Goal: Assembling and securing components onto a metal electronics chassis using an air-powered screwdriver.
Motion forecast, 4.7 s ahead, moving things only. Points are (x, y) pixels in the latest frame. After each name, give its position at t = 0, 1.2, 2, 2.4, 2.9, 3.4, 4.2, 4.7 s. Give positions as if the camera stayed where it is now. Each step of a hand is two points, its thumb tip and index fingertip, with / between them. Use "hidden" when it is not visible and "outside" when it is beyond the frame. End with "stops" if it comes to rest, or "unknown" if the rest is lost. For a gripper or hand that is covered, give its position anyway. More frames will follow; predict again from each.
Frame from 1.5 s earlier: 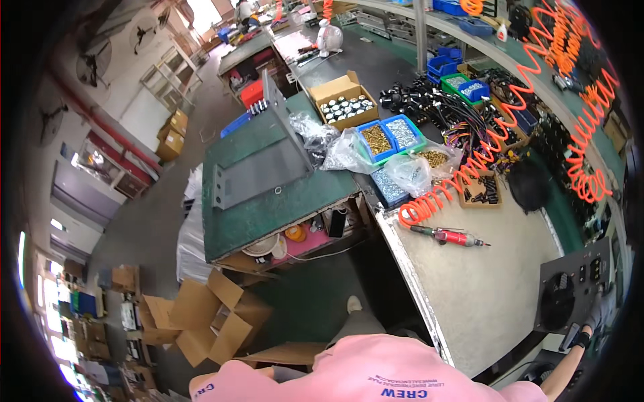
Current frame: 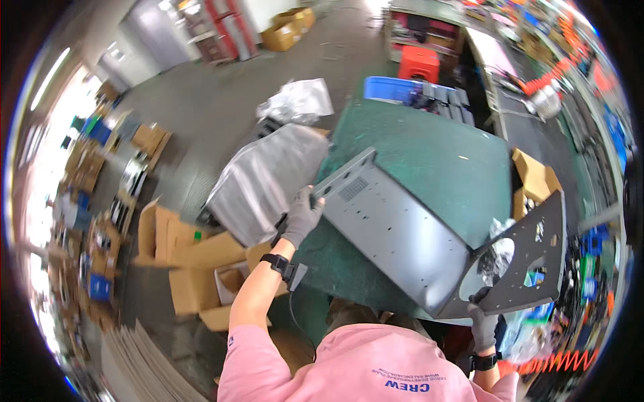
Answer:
gray L-shaped metal chassis with empty fan hole: (423, 246) outside outside stops
black socket connector with tethered cap: hidden hidden hidden hidden (560, 312) outside outside outside
red socket connector with tethered cap: hidden hidden hidden hidden hidden hidden (513, 399) outside
left hand: (322, 200)/(310, 188) (462, 396)/(465, 392) (553, 274)/(553, 272) (540, 263)/(545, 256) (554, 257)/(553, 253) (534, 219)/(531, 208) outside/(519, 399) outside
right hand: (471, 308)/(481, 293) outside outside (564, 345)/(567, 340) (557, 316)/(550, 305) outside outside/(511, 394) outside

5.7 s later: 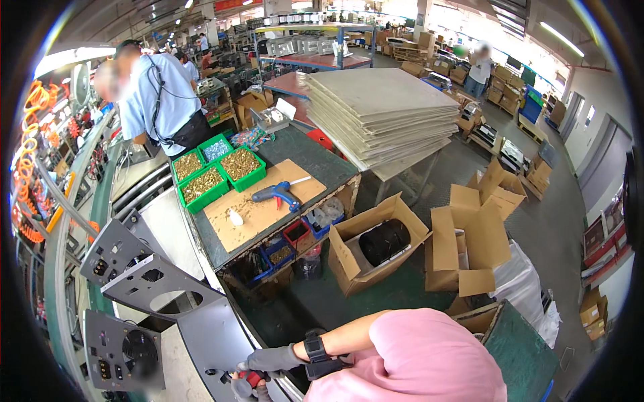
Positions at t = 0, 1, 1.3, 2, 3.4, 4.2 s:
red socket connector with tethered cap: (252, 378) (252, 379) (249, 384) outside outside outside
left hand: (260, 384)/(237, 375) (257, 380)/(247, 373) (252, 383)/(246, 376) outside outside outside
right hand: (242, 366)/(243, 380) (252, 374)/(243, 367) (255, 380)/(242, 371) outside outside outside

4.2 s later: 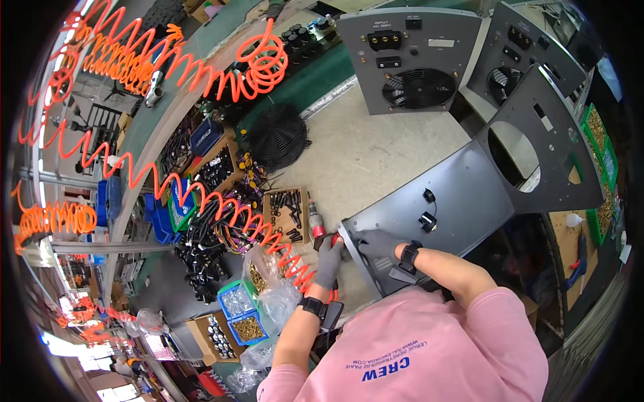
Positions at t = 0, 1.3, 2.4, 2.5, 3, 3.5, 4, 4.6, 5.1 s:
red socket connector with tethered cap: (336, 240) (351, 230) stops
left hand: (340, 238)/(342, 237) (354, 242)/(345, 240) (357, 240)/(344, 235) (358, 239)/(345, 235) (360, 238)/(347, 231) (361, 237)/(348, 229) (362, 237)/(349, 229) (361, 237)/(348, 228) (354, 238)/(343, 229)
right hand: (362, 246)/(353, 236) (361, 230)/(357, 222) (359, 227)/(352, 214) (357, 225)/(353, 219) (361, 231)/(353, 215) (361, 229)/(355, 214) (363, 227)/(357, 214) (364, 226)/(357, 216) (354, 218)/(358, 219)

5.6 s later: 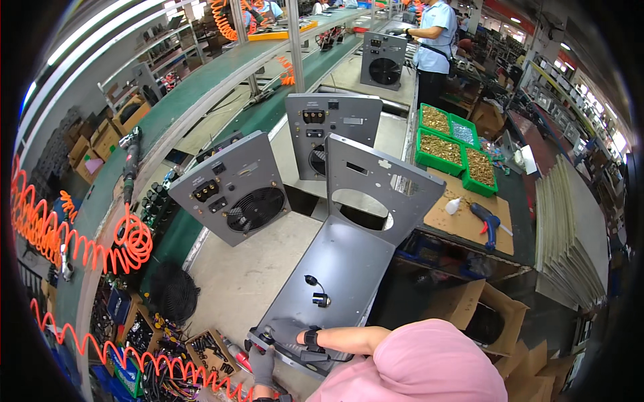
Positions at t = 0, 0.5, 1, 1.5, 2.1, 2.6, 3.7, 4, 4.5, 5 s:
black socket connector with tethered cap: (321, 299) (321, 299) (314, 301) (289, 337) (284, 339) (286, 339) (288, 342) (296, 343) (297, 361) (296, 374)
left hand: (272, 347)/(262, 346) (273, 343)/(263, 342) (278, 343)/(258, 337) (300, 344)/(282, 328) (286, 347)/(273, 334) (285, 346)/(273, 334) (287, 345)/(283, 337) (295, 347)/(285, 336) (296, 362)/(294, 353) (294, 373)/(294, 368)
right hand: (270, 332)/(265, 329) (296, 311)/(292, 314) (317, 311)/(313, 292) (291, 327)/(295, 331) (285, 333)/(278, 324) (293, 340)/(274, 329) (287, 339)/(283, 330) (297, 342)/(288, 337) (297, 362)/(288, 354) (306, 347)/(307, 346)

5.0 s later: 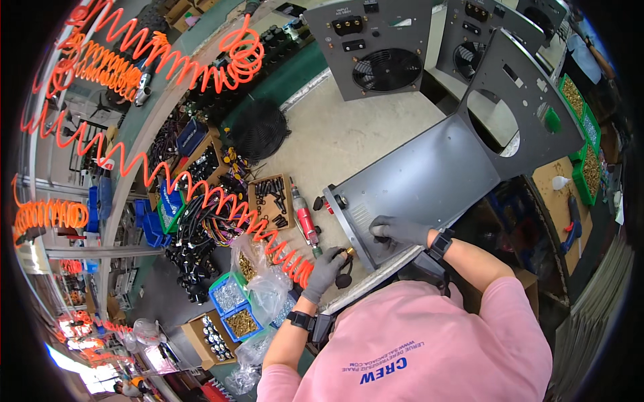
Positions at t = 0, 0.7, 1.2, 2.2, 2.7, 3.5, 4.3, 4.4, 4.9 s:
black socket connector with tethered cap: (345, 256) (366, 262) (369, 256) (367, 252) stops
left hand: (345, 254)/(346, 249) (356, 257)/(359, 254) (375, 264)/(354, 264) stops
right hand: (373, 232)/(372, 232) (373, 256)/(369, 250) (374, 253)/(373, 248) (374, 255)/(367, 246) (375, 251)/(369, 241) (372, 246)/(373, 249) (378, 254)/(370, 244) stops

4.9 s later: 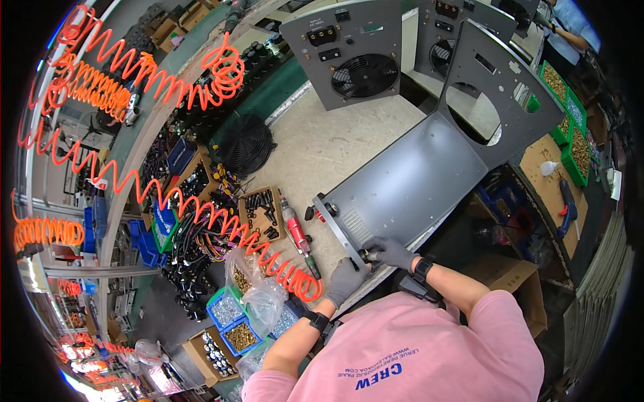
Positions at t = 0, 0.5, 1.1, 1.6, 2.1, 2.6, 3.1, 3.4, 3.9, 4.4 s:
red socket connector with tethered cap: (326, 212) (326, 212) (326, 212) (326, 212) (326, 212) (326, 212) (326, 212) (326, 212) (310, 188) (322, 182)
black pneumatic ratchet wrench: (235, 13) (235, 13) (235, 13) (235, 13) (235, 13) (207, 11) (320, 114) (347, 149) (378, 194) (372, 198)
left hand: (370, 264)/(350, 266) (370, 265)/(351, 266) (370, 263)/(353, 264) (370, 263)/(354, 265) (367, 252)/(350, 253) (241, 73)/(230, 66) (339, 199)/(333, 189) (321, 274)/(320, 269) (336, 217)/(333, 211) (338, 201)/(323, 194)
right hand: (370, 256)/(366, 247) (367, 248)/(368, 250) (369, 254)/(363, 247) (373, 239)/(373, 239) (378, 221)/(374, 223) (313, 105)/(308, 102) (303, 77)/(290, 72) (301, 166)/(288, 165) (378, 195)/(378, 199) (374, 225)/(375, 219)

